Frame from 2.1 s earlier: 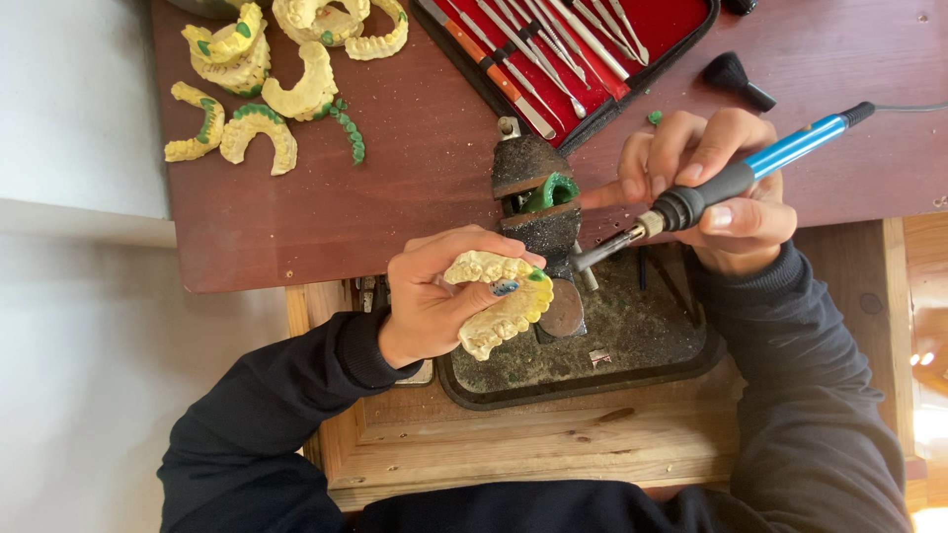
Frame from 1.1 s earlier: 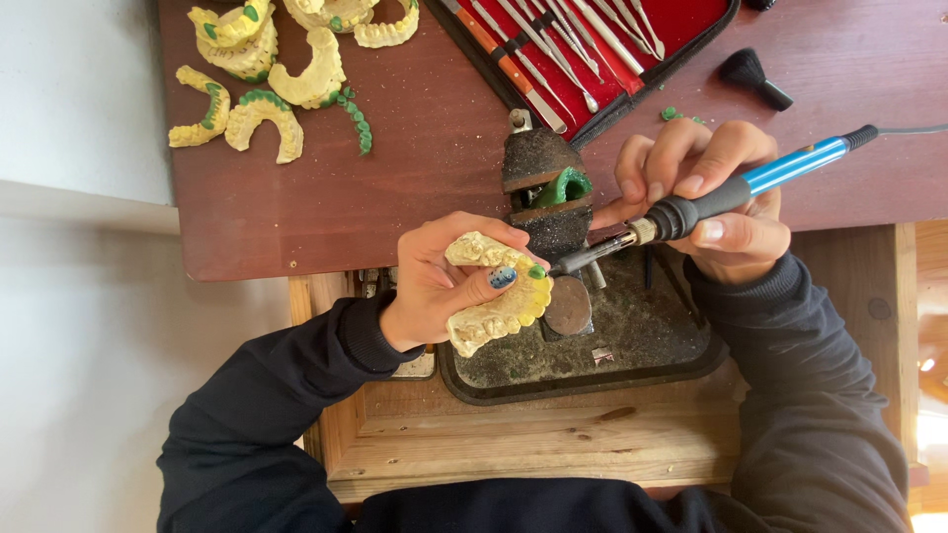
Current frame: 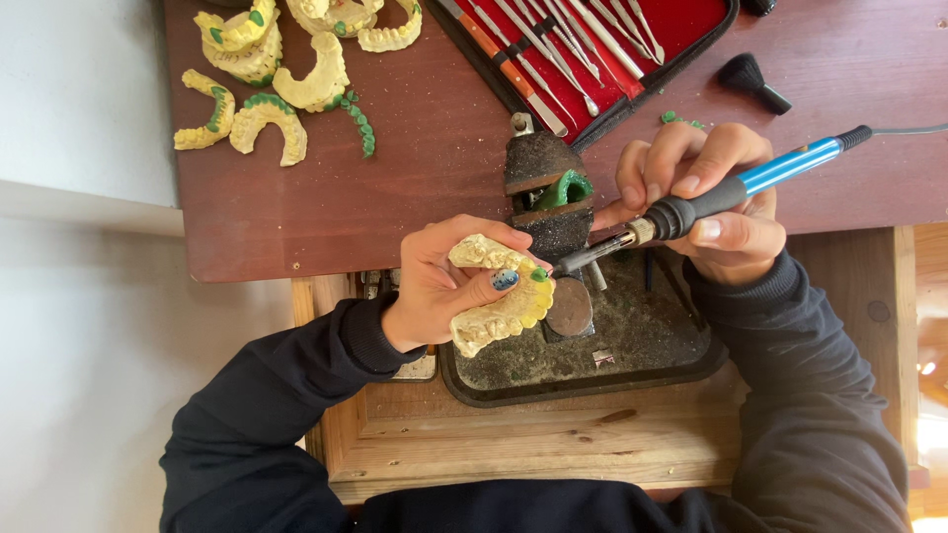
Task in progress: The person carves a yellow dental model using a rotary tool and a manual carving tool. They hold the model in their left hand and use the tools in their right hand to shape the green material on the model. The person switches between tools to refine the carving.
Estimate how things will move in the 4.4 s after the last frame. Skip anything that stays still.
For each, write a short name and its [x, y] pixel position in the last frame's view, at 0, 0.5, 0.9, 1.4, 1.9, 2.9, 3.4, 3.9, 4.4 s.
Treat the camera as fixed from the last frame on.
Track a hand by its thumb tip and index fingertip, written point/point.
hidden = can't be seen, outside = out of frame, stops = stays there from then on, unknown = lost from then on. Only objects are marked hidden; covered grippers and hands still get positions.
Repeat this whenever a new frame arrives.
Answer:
yellow dental model with green wax: [511, 302] [511, 302] [511, 301] [510, 302] [509, 302] [509, 301] [514, 302] [522, 303] [532, 294]
blue soldering-iron-style carving tool: [727, 194] [728, 193] [728, 190] [728, 192] [727, 191] [726, 191] [771, 173] [768, 152] [766, 152]
left hand: [509, 278]/[522, 244] [509, 278]/[522, 241] [509, 280]/[521, 243] [511, 277]/[524, 242] [513, 278]/[523, 244] [511, 277]/[524, 242] [510, 287]/[533, 242] [514, 285]/[527, 249] [526, 293]/[518, 258]
right hand: [700, 228]/[696, 194] [698, 229]/[694, 194] [701, 226]/[696, 192] [699, 227]/[696, 192] [701, 225]/[695, 191] [696, 226]/[693, 189] [751, 207]/[740, 171] [733, 175]/[736, 140] [732, 173]/[736, 140]

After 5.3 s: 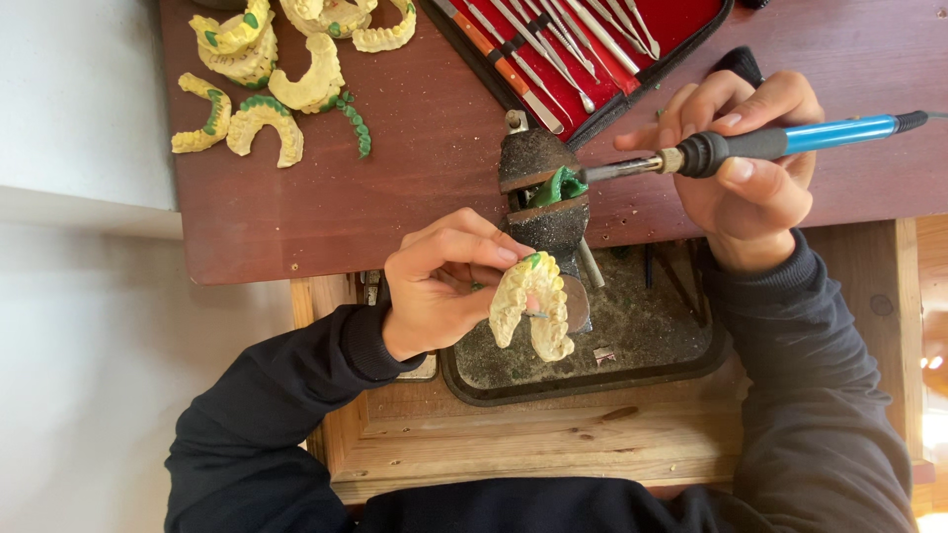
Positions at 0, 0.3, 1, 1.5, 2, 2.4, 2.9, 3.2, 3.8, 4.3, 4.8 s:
blue soldering-iron-style carving tool: [764, 145] [749, 195] [727, 207] stops
left hand: [524, 296]/[511, 261] [537, 315]/[509, 279] [543, 312]/[508, 281] [543, 313]/[511, 282] [542, 314]/[509, 282] [542, 314]/[509, 282] [542, 314]/[509, 282] [542, 312]/[509, 281] [543, 313]/[509, 281] [540, 307]/[508, 273] [536, 304]/[504, 267]
right hand: [732, 165]/[733, 132] [714, 227]/[709, 194] [688, 243]/[688, 208] [687, 243]/[685, 209] [687, 243]/[685, 208] [686, 239]/[687, 205] [691, 237]/[689, 204] [687, 239]/[684, 205] [687, 237]/[685, 204] [688, 241]/[690, 207] [679, 242]/[685, 205]

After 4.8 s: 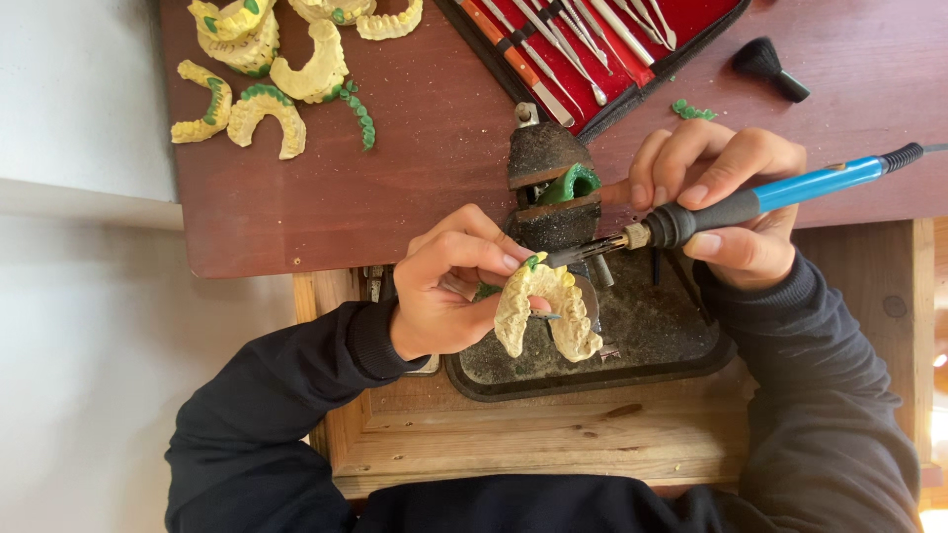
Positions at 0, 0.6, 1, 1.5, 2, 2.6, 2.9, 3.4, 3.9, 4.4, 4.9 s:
yellow dental model with green wax: [545, 290] [545, 288] [545, 289] [543, 292] [524, 300] [519, 295] [528, 298] [528, 296] [536, 304] [530, 303] [511, 299]
blue soldering-iron-style carving tool: [739, 207] [740, 205] [740, 206] [782, 191] [815, 146] [799, 146] [797, 145] [794, 146] [794, 147] [790, 189] [754, 197]
left hand: [544, 305]/[512, 267] [545, 303]/[513, 269] [546, 305]/[513, 267] [531, 303]/[510, 258] [510, 277]/[509, 238] [507, 272]/[506, 232] [517, 281]/[520, 239] [518, 285]/[512, 226] [526, 295]/[529, 256] [519, 286]/[522, 244] [509, 269]/[513, 232]
right hand: [694, 244]/[702, 206] [696, 242]/[704, 204] [698, 244]/[702, 205] [744, 224]/[747, 182] [776, 169]/[786, 127] [754, 167]/[765, 126] [752, 167]/[761, 128] [750, 170]/[762, 131] [752, 167]/[761, 132] [752, 223]/[747, 187] [717, 228]/[715, 196]

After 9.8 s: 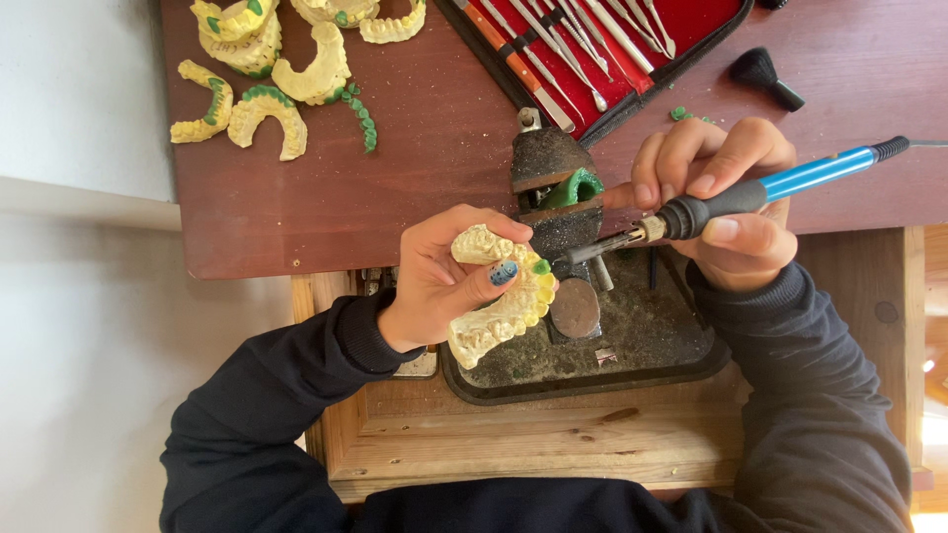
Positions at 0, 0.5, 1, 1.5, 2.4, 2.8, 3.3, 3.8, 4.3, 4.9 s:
yellow dental model with green wax: [510, 301] [510, 300] [510, 301] [514, 314] [538, 317] [532, 323] [533, 322] [465, 284] [502, 308] [524, 307]
blue soldering-iron-style carving tool: [744, 197] [741, 197] [775, 195] [871, 119] [857, 122] [850, 124] [843, 131] [796, 155] stops
left hand: [511, 269]/[518, 238] [511, 271]/[518, 239] [511, 277]/[525, 227] [523, 293]/[523, 276] [512, 308]/[521, 324] [513, 322]/[513, 321] [507, 310]/[514, 317] [490, 283]/[457, 261] [483, 332]/[483, 261] [533, 345]/[522, 255]
right hand: [718, 229]/[713, 192] [717, 229]/[709, 192] [752, 228]/[739, 191] [853, 134]/[855, 99] [838, 142]/[833, 104] [832, 143]/[827, 105] [818, 148]/[817, 114] [755, 179]/[763, 138] [745, 176]/[754, 140] [746, 176]/[753, 140]

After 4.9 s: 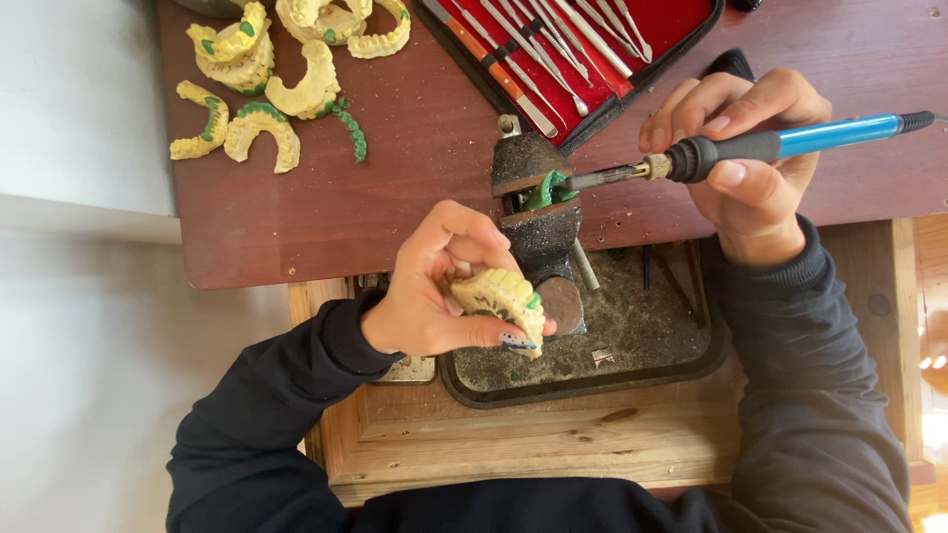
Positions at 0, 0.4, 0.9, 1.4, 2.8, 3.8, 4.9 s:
yellow dental model with green wax: [505, 303] [500, 292] [489, 288] stops
blue soldering-iron-style carving tool: [757, 148] [771, 150] [723, 217] [713, 223] [711, 221] [713, 220] [775, 144]
left hand: [516, 340]/[502, 252] [492, 321]/[506, 251] [481, 306]/[495, 249] [479, 305]/[496, 244] [477, 300]/[498, 245] [475, 302]/[496, 247] [475, 321]/[495, 256]
right hand: [717, 170]/[723, 135] [737, 173]/[738, 136] [692, 249]/[691, 210] [683, 253]/[683, 216] [683, 251]/[684, 214] [681, 250]/[684, 212] [743, 163]/[749, 127]

